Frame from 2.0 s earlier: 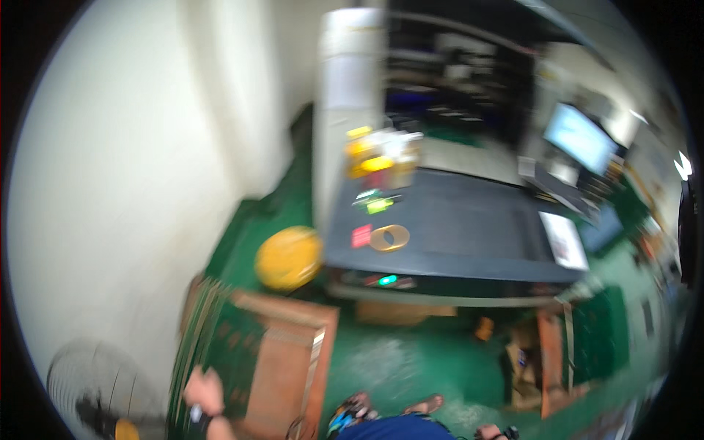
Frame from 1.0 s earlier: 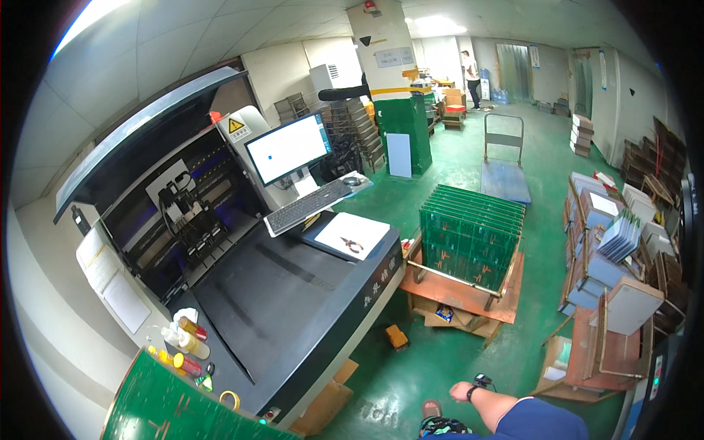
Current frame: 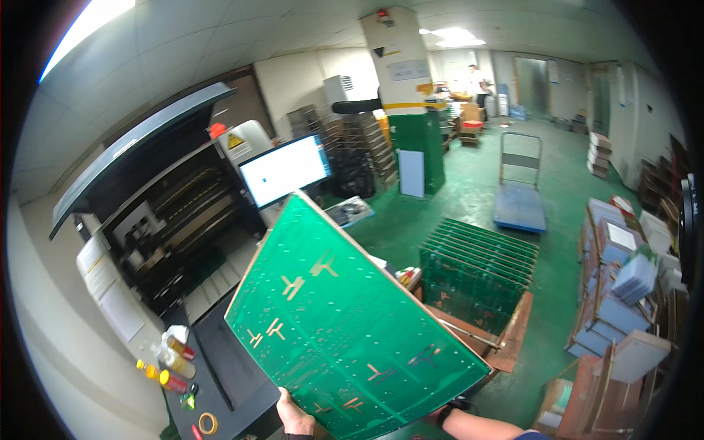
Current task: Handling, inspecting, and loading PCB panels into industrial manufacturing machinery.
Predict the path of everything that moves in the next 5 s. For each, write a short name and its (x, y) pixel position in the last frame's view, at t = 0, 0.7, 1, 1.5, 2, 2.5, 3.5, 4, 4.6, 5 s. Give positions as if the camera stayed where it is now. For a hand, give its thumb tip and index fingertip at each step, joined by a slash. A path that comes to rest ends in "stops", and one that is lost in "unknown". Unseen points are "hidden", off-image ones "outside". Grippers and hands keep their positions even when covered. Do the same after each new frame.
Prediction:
green PCB panel: (341, 330) (332, 281) (306, 257) (291, 259) (293, 252) (305, 255) (251, 300) (223, 301) (216, 301) (217, 298)
green PCB panel: hidden (218, 298) (218, 298) (218, 298) (218, 298) (220, 295) (156, 339) (92, 373) (85, 363) (81, 352)
left hand: (280, 386)/(294, 377) (246, 375)/(252, 376) (196, 378)/(195, 379) (218, 347)/(212, 351) (230, 338)/(212, 345) (226, 341)/(209, 346) (219, 391)/(230, 392) (198, 433)/(209, 437) outside (174, 430)/(182, 430)
right hand: (409, 403)/(399, 397) (336, 368)/(319, 381) (340, 328)/(330, 340) (344, 326)/(335, 336) (351, 327)/(343, 337) (350, 331)/(342, 340) (320, 310)/(318, 317) (269, 280)/(273, 288) (270, 313)/(268, 305) (273, 312)/(269, 300)

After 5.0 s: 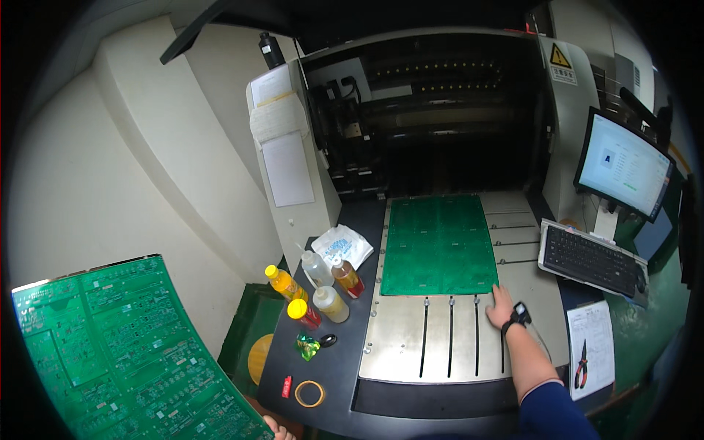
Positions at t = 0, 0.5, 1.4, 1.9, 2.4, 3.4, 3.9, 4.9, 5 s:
green PCB panel: (127, 357) (139, 338) (321, 342) hidden hidden hidden hidden hidden hidden
left hand: (261, 429)/(272, 433) (272, 413)/(279, 419) (386, 422)/(402, 418) outside unknown
right hand: (488, 309)/(494, 289) (491, 378)/(498, 360) unknown

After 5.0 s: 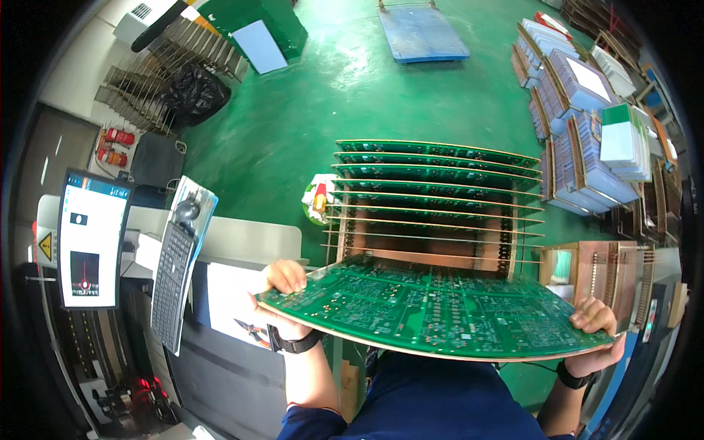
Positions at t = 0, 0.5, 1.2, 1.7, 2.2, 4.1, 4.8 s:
green PCB panel: (431, 313) (439, 301) (452, 291) (449, 287) (450, 284) (444, 261) (444, 261)
left hand: (238, 291)/(285, 294) (232, 284)/(278, 290) (235, 278)/(275, 285) (230, 272)/(273, 280) (231, 265)/(273, 274) (321, 255)/(308, 239) (444, 230)/(438, 199)
right hand: (623, 332)/(588, 332) (608, 337)/(568, 329) (600, 307)/(563, 310) (598, 315)/(562, 318) (600, 312)/(564, 315) (478, 325)/(473, 327) (449, 315)/(452, 316)

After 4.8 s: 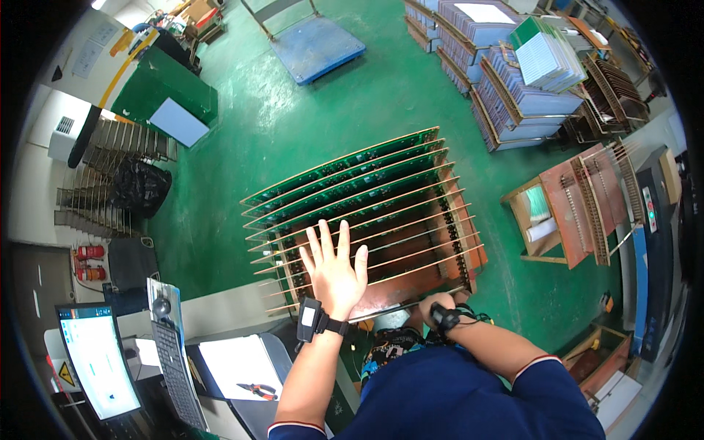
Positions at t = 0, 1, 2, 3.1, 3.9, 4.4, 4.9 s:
left hand: (368, 247)/(350, 220) (349, 246)/(333, 226) unknown
right hand: (431, 312)/(435, 311) (452, 313)/(454, 320) (505, 413)/(500, 411) (632, 351)/(629, 351) (670, 293)/(669, 294) (676, 271)/(675, 274) (676, 272)/(674, 274)

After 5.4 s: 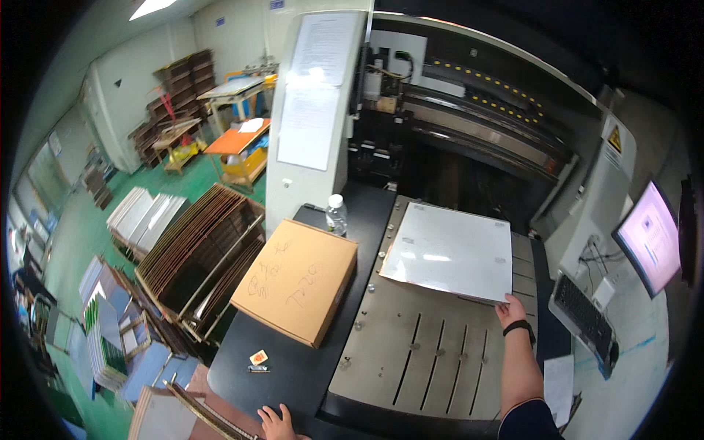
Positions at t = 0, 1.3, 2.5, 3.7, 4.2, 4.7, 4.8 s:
white PCB panel: (451, 253) outside outside (166, 433) stops
left hand: outside/(281, 406) outside unknown
right hand: (505, 295)/(505, 295) outside (146, 438)/(146, 427) (180, 393)/(186, 373) (225, 435)/(224, 417) outside outside

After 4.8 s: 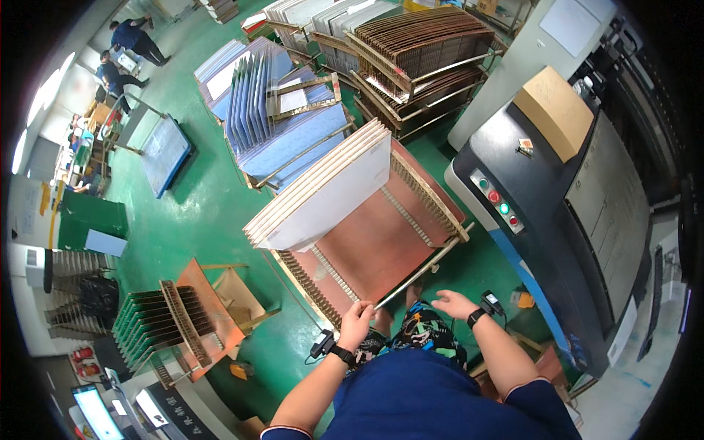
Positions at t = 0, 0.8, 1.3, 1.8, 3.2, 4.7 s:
left hand: (370, 307)/(371, 305) (427, 276)/(420, 267) (429, 274)/(422, 272) (425, 275)/(421, 273) (397, 317)/(395, 306) (451, 293)/(444, 289)
right hand: (433, 302)/(437, 293) (432, 276)/(439, 275) (436, 277)/(442, 269) (430, 275)/(442, 269) (431, 277)/(440, 274) outside

